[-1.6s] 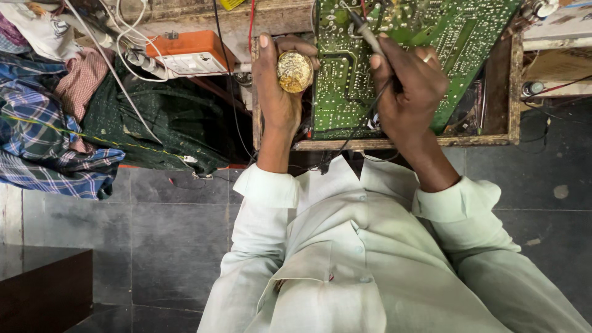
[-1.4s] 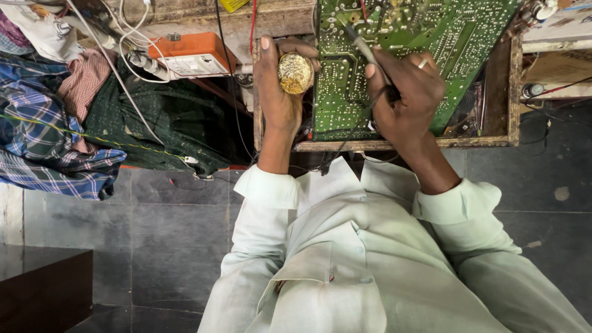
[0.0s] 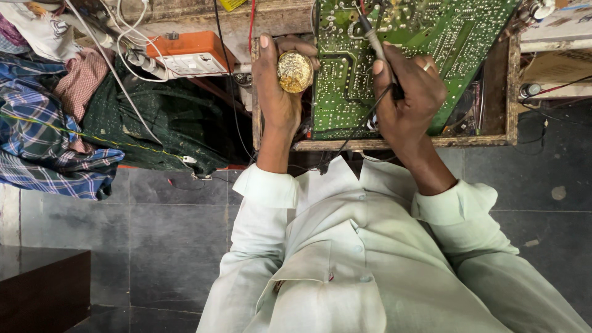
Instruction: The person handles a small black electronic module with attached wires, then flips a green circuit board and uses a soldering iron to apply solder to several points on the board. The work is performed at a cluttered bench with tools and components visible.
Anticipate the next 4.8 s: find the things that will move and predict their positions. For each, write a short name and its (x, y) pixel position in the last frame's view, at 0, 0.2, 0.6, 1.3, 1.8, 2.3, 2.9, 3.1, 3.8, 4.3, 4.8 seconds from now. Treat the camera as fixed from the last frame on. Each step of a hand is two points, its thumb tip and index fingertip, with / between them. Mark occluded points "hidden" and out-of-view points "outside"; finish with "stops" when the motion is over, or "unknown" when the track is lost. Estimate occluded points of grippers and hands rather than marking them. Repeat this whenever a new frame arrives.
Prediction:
grey soldering iron with black cord: (376, 46) (376, 47) (366, 64) (366, 65) (361, 65) (369, 55) (360, 53) (363, 53) (364, 54) (329, 177) (328, 169)
small round tin of golden flux: (294, 72) (294, 72) (293, 72) (294, 73) (294, 72) (294, 72) (294, 73) (295, 72) (288, 73) (266, 89) (277, 88)
left hand: (259, 40)/(306, 51) (259, 41)/(305, 51) (259, 42)/(303, 50) (259, 43)/(305, 52) (259, 42)/(304, 51) (260, 42)/(305, 51) (260, 41)/(305, 50) (260, 40)/(306, 50) (252, 43)/(297, 46) (249, 76)/(258, 66) (265, 80)/(264, 62)
right hand: (379, 61)/(386, 42) (377, 62)/(384, 46) (369, 73)/(374, 59) (368, 75)/(373, 60) (366, 77)/(370, 61) (374, 69)/(379, 52) (364, 65)/(369, 51) (367, 67)/(374, 52) (371, 66)/(376, 52) (347, 184)/(317, 176) (347, 175)/(329, 166)

